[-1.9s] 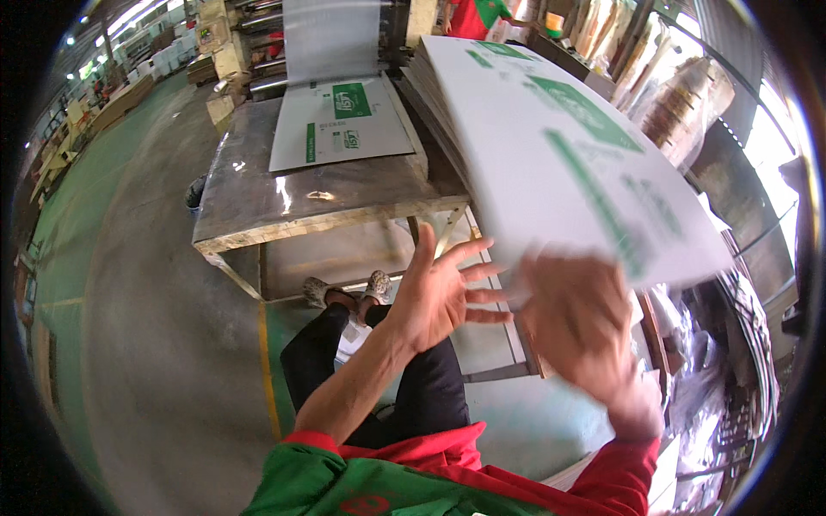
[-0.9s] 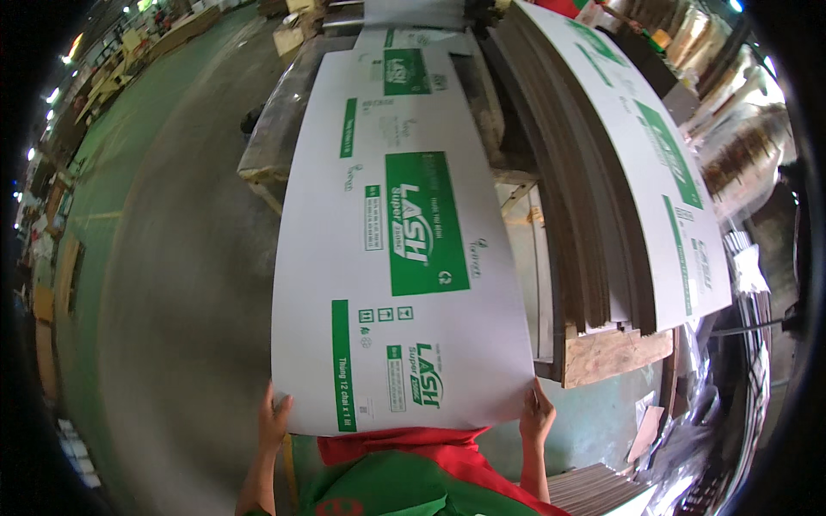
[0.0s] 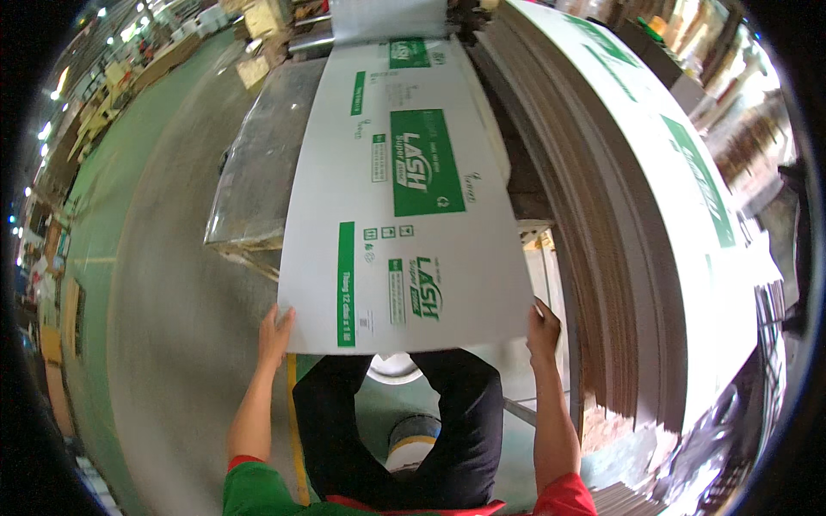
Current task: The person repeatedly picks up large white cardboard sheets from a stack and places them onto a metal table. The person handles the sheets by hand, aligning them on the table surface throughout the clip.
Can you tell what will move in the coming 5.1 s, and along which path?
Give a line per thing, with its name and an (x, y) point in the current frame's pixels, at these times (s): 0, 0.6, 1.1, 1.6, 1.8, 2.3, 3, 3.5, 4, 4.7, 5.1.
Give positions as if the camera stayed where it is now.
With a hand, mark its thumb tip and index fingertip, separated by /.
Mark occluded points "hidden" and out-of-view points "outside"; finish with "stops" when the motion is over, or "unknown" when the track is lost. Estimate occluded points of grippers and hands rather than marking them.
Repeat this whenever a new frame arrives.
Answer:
white cardboard sheet with green print: (405, 165) (393, 192) (393, 192) (393, 192) (393, 192) (393, 192) hidden hidden hidden hidden hidden
white cardboard sheet with green print: (671, 181) (684, 218) (672, 359) (516, 409) (431, 434) (426, 475) (431, 306) (433, 397) stops
white cardboard sheet with green print: hidden hidden hidden (681, 239) (681, 239) (681, 239) (681, 239) (681, 239) (685, 256) (508, 369) (409, 388)
left hand: (296, 311)/(277, 305) (369, 414)/(349, 393) outside/(560, 493) (363, 495)/(362, 478) (329, 483)/(317, 463) (337, 512)/(319, 491) (322, 369)/(308, 352) (397, 394)/(382, 375) (426, 444)/(422, 424) (353, 510)/(352, 493) (329, 502)/(323, 493)
right hand: (527, 307)/(533, 300) (651, 428)/(665, 415) outside (616, 483)/(620, 470) (570, 452)/(576, 439) (547, 482)/(549, 468) (545, 351)/(542, 343) (644, 424)/(675, 412) (686, 437)/(688, 430) (611, 488)/(609, 484) (542, 470)/(552, 454)

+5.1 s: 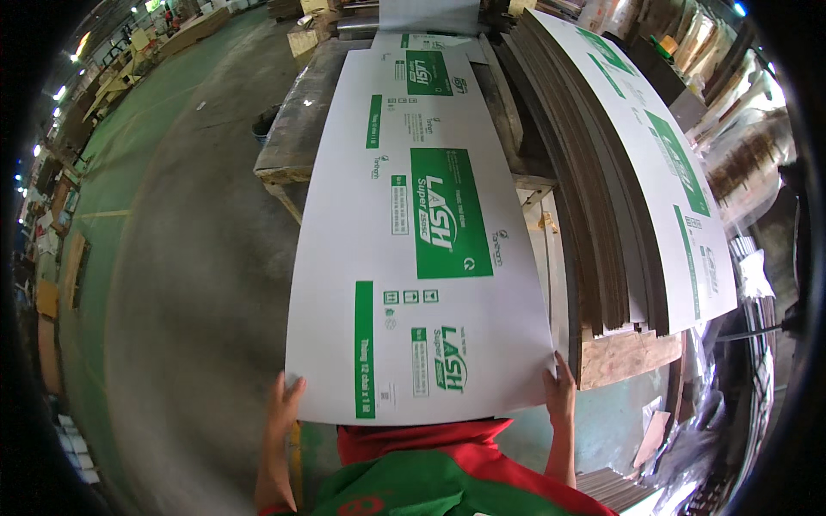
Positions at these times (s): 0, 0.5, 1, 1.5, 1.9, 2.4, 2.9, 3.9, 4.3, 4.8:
white cardboard sheet with green print: (421, 213) (442, 172) (437, 128) (460, 95) (460, 95) (460, 95) (460, 95) hidden hidden hidden
white cardboard sheet with green print: (658, 165) (658, 165) (658, 165) (658, 165) (641, 168) (476, 171) (414, 204) (405, 164) (378, 255) (378, 255)
white cardboard sheet with green print: hidden hidden hidden hidden hidden (657, 185) (657, 185) (657, 185) (657, 185) (683, 251)
left hand: (298, 380)/(294, 376) (321, 304)/(313, 306) (326, 223)/(322, 232) (336, 261)/(329, 258) (611, 258)/(597, 272) (289, 330)/(296, 325) (295, 361)/(285, 343) (306, 275)/(302, 270) (351, 349)/(327, 330) (424, 471)/(420, 456)
right hand: (547, 369)/(557, 351) (552, 315)/(558, 302) (534, 236)/(535, 227) (678, 285)/(685, 269) (680, 282)/(678, 257) (597, 371)/(606, 355) (538, 375)/(544, 358) (537, 301)/(539, 296) (642, 410)/(674, 398) (677, 451)/(680, 443)

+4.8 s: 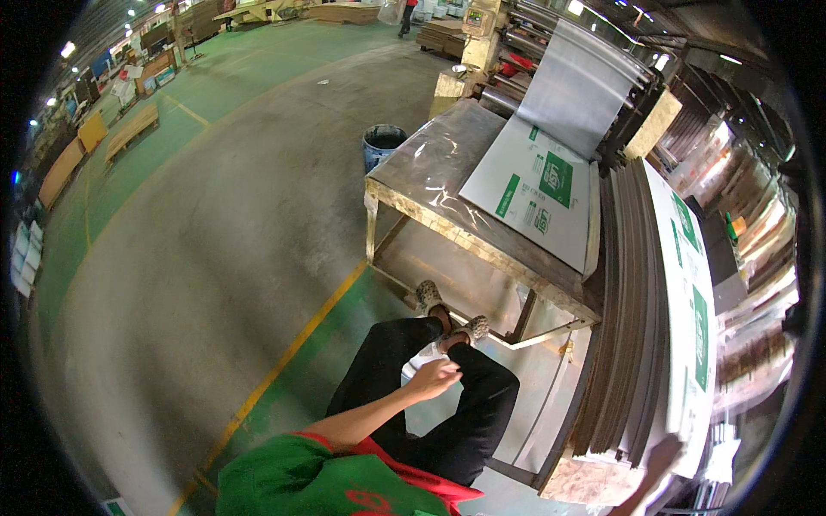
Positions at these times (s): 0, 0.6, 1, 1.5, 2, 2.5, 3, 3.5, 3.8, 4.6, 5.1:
white cardboard sheet with green print: (689, 320) (598, 328) (545, 282) (489, 307) (524, 255) (536, 227) (544, 219) (544, 219) (544, 219) (544, 219) hidden
white cardboard sheet with green print: hidden (661, 334) (661, 334) (661, 334) (661, 334) (661, 334) (661, 341) (616, 319) (571, 315) (515, 297) (543, 248)
left hand: (463, 374)/(457, 367) (486, 384)/(490, 378) (404, 354)/(402, 340) (347, 382)/(339, 363) (405, 288)/(394, 276) (430, 263)/(416, 239) (461, 361)/(463, 346) (528, 369)/(535, 369) (408, 366)/(418, 360) (331, 363)/(324, 353) (386, 283)/(379, 282)
right hand: (673, 441)/(675, 439) (613, 465)/(629, 457) (576, 445)/(579, 441) (518, 463)/(525, 455) (557, 374)/(557, 371) (569, 344)/(587, 336) (625, 443)/(634, 436) (643, 492)/(653, 489) (571, 470)/(566, 468) (518, 454)/(523, 448) (547, 371)/(551, 367)

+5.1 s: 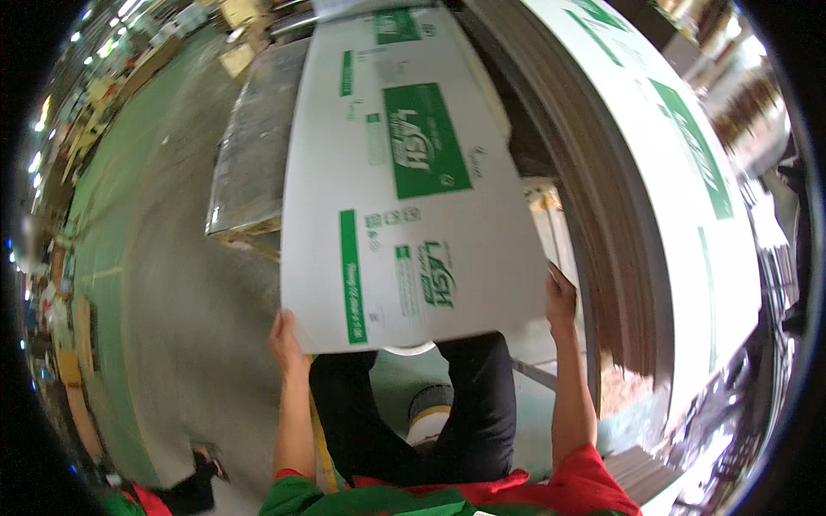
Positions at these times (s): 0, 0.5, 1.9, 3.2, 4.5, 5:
white cardboard sheet with green print: (400, 148) (414, 289) (414, 289) hidden hidden hidden
white cardboard sheet with green print: (669, 148) (669, 148) (414, 311) (427, 206) (511, 394) (511, 394)
white cardboard sheet with green print: hidden hidden (695, 197) (695, 197) (710, 288) (533, 462)
left hand: (287, 314)/(286, 310) (430, 308)/(412, 274) (339, 487)/(323, 467) (313, 345)/(299, 336) (586, 475)/(588, 448) outside/(367, 502)
right hand: (548, 280)/(550, 266) (646, 383)/(682, 368) (567, 429)/(570, 412) (555, 297)/(553, 290) (673, 452)/(683, 442) (626, 474)/(618, 474)

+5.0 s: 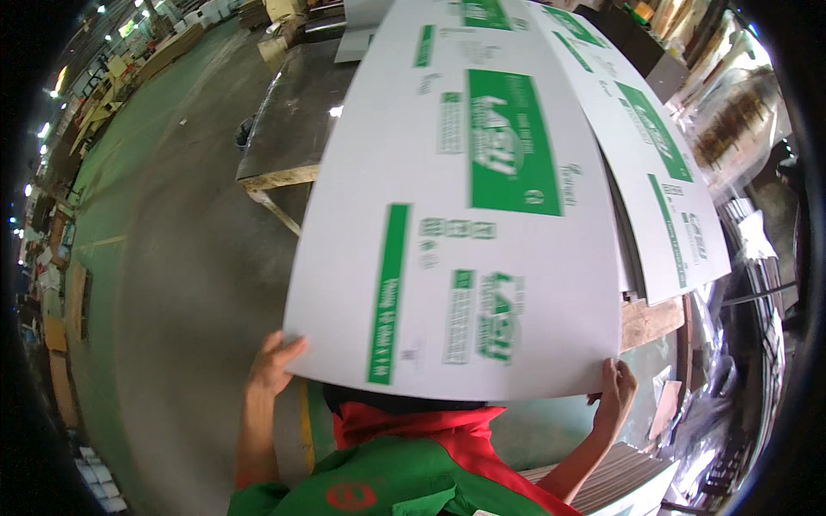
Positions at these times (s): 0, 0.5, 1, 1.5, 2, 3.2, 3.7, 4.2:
white cardboard sheet with green print: (471, 157) (407, 172) (408, 117) (420, 99) (420, 99) (420, 99) hidden hidden
white cardboard sheet with green print: (636, 142) (636, 142) (636, 142) (636, 142) (630, 157) (378, 239) (393, 195) (389, 142)
left hand: (305, 340)/(309, 328) (302, 353)/(290, 329) (309, 260)/(296, 247) (329, 245)/(307, 228) (375, 295)/(366, 274) (284, 409)/(287, 408) (293, 349)/(293, 355) (296, 257)/(291, 268)
right hand: (610, 356)/(600, 365) (544, 352)/(546, 337) (526, 260)/(526, 253) (626, 273)/(651, 259) (631, 321)/(646, 289) (523, 386)/(535, 364) (523, 337)/(532, 319) (499, 245)/(505, 231)

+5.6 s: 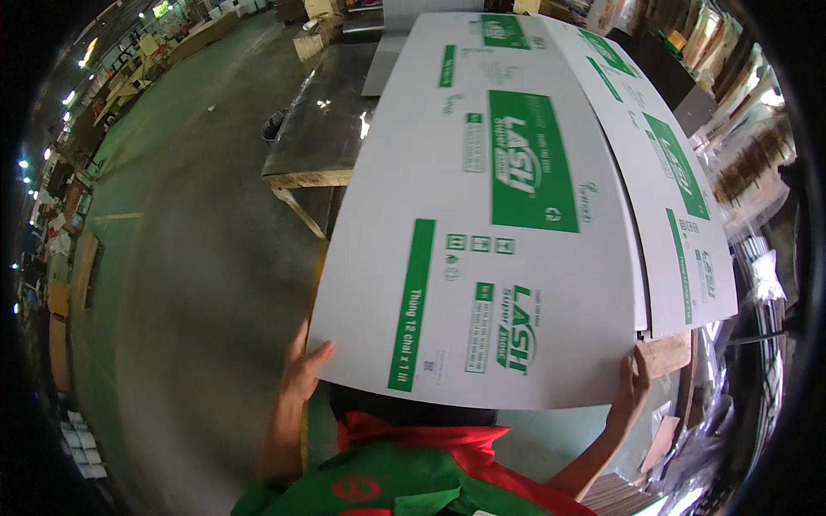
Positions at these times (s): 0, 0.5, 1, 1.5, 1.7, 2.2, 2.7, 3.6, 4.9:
white cardboard sheet with green print: (493, 174) (433, 206) (441, 155) (443, 108) (449, 107) (472, 82) (472, 82) (472, 82) hidden
white cardboard sheet with green print: (656, 170) (656, 170) (656, 170) (656, 170) (656, 170) (656, 170) (660, 153) (428, 207) (440, 111)
left hand: (330, 346)/(328, 324) (310, 369)/(295, 339) (313, 321)/(301, 298) (339, 226)/(329, 217) (347, 201)/(331, 192) (446, 232)/(442, 225) (624, 216)/(630, 242) (307, 349)/(297, 328) (352, 191)/(340, 178)
right hand: (626, 361)/(626, 351) (556, 370)/(565, 353) (557, 336)/(561, 325) (540, 241)/(549, 232) (569, 245)/(586, 225) (606, 310)/(651, 286) (666, 268)/(671, 250) (544, 364)/(545, 355) (514, 241)/(532, 216)

